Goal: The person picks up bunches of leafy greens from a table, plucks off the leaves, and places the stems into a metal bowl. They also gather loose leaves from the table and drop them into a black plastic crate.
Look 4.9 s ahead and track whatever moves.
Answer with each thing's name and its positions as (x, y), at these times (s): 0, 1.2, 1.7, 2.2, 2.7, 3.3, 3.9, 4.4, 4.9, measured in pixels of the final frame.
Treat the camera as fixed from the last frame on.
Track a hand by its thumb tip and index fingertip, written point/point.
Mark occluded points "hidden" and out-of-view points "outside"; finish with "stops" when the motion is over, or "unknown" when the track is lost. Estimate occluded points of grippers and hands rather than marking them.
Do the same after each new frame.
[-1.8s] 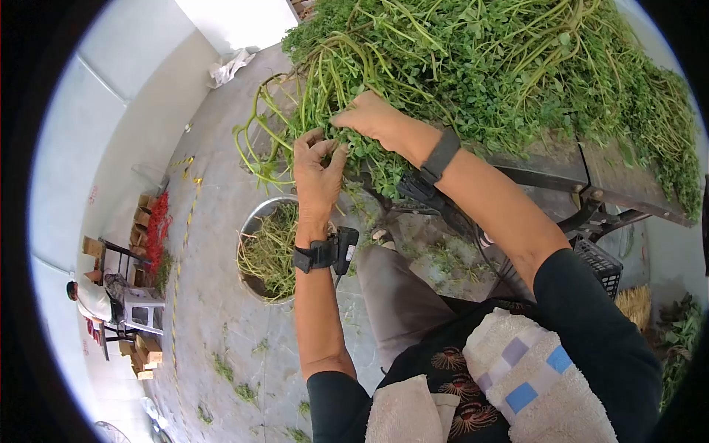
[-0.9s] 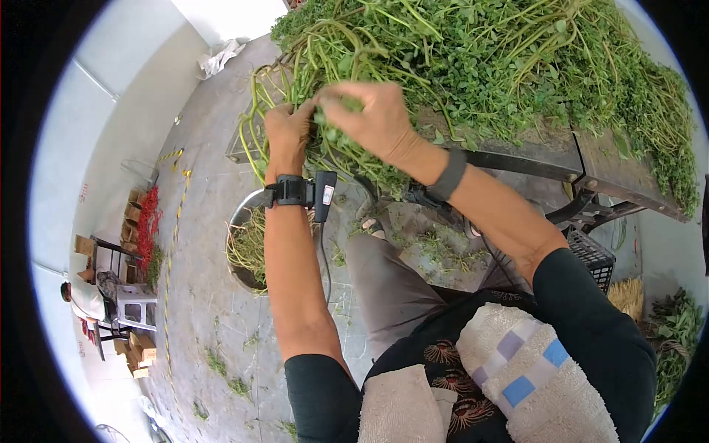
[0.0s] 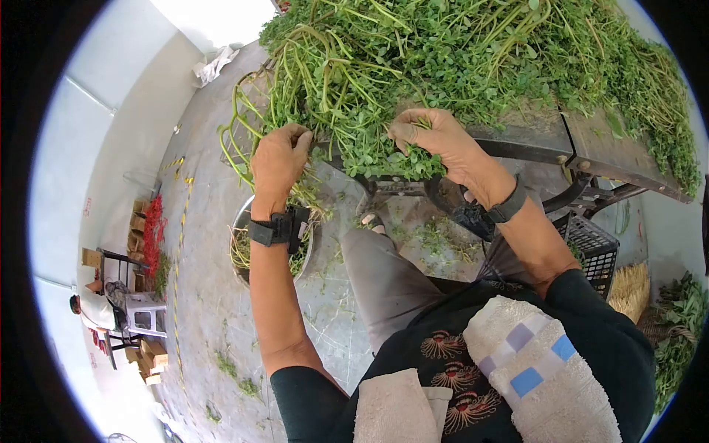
handful of plucked green leaves: (418, 162) (433, 217) (417, 217) (374, 169) (393, 121) (373, 162) (378, 193) (439, 192) (449, 237)
single long green stem: hidden hidden hidden hidden hidden (304, 137) (315, 159) (327, 182) (377, 198)
tangled bunch of long-stemmed greens: (295, 100) (298, 130) (297, 119) (291, 126) (298, 113) (296, 123) stops
left hand: (307, 135)/(302, 132) (353, 181)/(353, 175) (334, 164)/(329, 153) (349, 181)/(344, 160) (307, 152)/(309, 146) (299, 135)/(306, 137) (316, 158)/(328, 163) (338, 182)/(346, 183) (406, 200)/(405, 196)
right hand: (391, 129)/(390, 135) (419, 180)/(417, 190) (386, 186)/(388, 185) (341, 148)/(354, 146) (363, 100)/(369, 103) (345, 144)/(340, 139) (347, 175)/(349, 167) (422, 152)/(417, 164) (433, 215)/(427, 201)

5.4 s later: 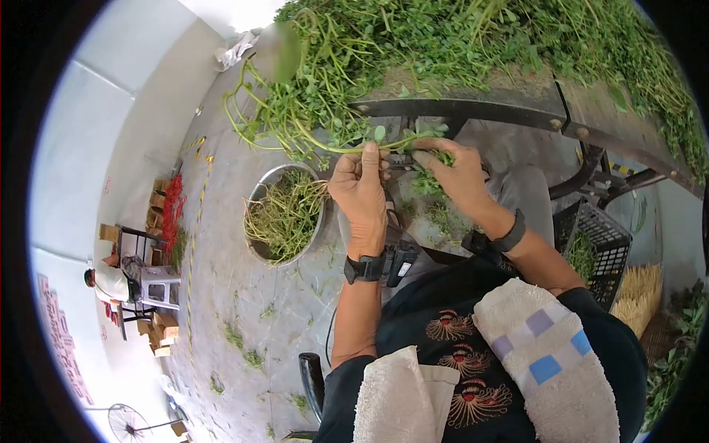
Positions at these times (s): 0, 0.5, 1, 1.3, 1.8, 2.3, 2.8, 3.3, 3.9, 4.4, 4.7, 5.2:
handful of plucked green leaves: (428, 181) (422, 201) (465, 166) (432, 211) (396, 217) (400, 177) (399, 216) (362, 213) (330, 179) (340, 184) (348, 184) (384, 177)
single long green stem: (348, 151) (366, 156) (352, 160) (361, 161) (309, 187) (295, 192) hidden hidden hidden hidden hidden hidden
tangled bunch of long-stemmed greens: (299, 97) (299, 97) (299, 97) (299, 97) (299, 97) (299, 97) (299, 97) (299, 97) (295, 94) (306, 93) (308, 88) (310, 77)
left hand: (370, 145)/(376, 149) (393, 153)/(397, 158) (366, 158)/(377, 163) (372, 167)/(381, 171) (304, 181)/(319, 179) (314, 187)/(328, 186) (287, 170)/(278, 163) (300, 167)/(305, 156) (301, 168)/(299, 156) (317, 147)/(324, 150) (322, 143)/(328, 144) (313, 92)/(305, 90)
right hand: (421, 156)/(419, 143) (413, 177)/(413, 169) (470, 126)/(462, 137) (410, 194)/(404, 189) (365, 199)/(365, 200) (398, 154)/(386, 164) (388, 188)/(392, 198) (335, 190)/(339, 196) (310, 160)/(315, 161) (331, 155)/(330, 164) (339, 158)/(337, 162) (366, 147)/(361, 150)

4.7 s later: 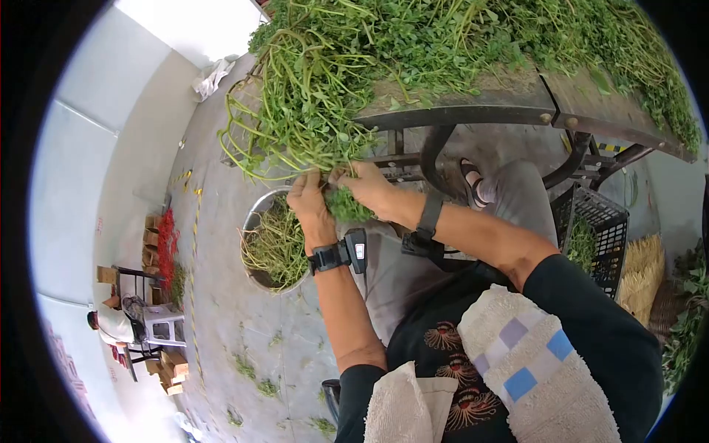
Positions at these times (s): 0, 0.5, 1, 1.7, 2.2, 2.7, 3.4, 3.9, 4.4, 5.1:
handful of plucked green leaves: (348, 205) (387, 194) (380, 125) (390, 110) (363, 106) (385, 78) (391, 94) (364, 122) (341, 98) (415, 176)
tangled bunch of long-stemmed greens: (295, 111) (296, 99) (303, 85) (295, 84) (293, 84) (294, 94) (296, 85) (294, 82) (288, 82) (292, 100)
left hand: (316, 166)/(323, 165) (303, 114)/(294, 112) (327, 103)/(326, 104) (314, 84)/(320, 88) (327, 96)/(331, 96) (300, 106)/(303, 113) (311, 94)/(299, 102) (319, 87)/(321, 93) (313, 64)/(315, 69) (294, 110)/(296, 114)
right hand: (336, 179)/(334, 183) (365, 166)/(359, 169) (358, 95)/(355, 99) (360, 85)/(364, 91) (335, 83)/(346, 81) (363, 51)/(366, 65) (369, 69)/(365, 67) (334, 99)/(342, 94) (334, 67)/(332, 79) (403, 132)/(404, 151)

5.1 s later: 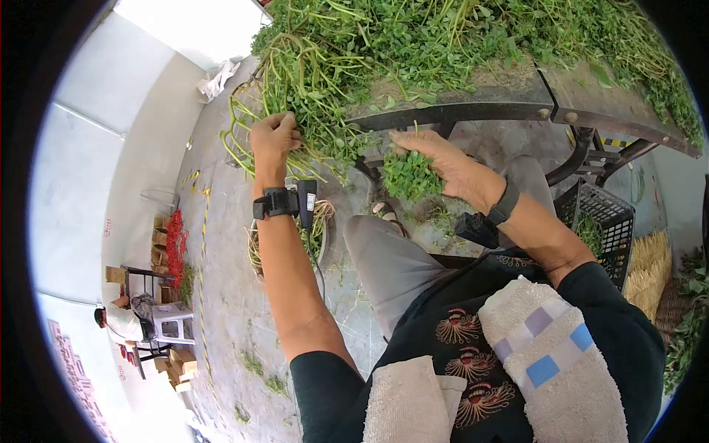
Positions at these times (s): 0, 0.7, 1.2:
handful of plucked green leaves: (410, 175) (417, 181) (382, 154)
left hand: (292, 112)/(295, 117) (303, 99)/(309, 99) (327, 103)/(340, 104)
right hand: (396, 132)/(399, 151) (394, 153)/(396, 162) (356, 130)/(358, 132)

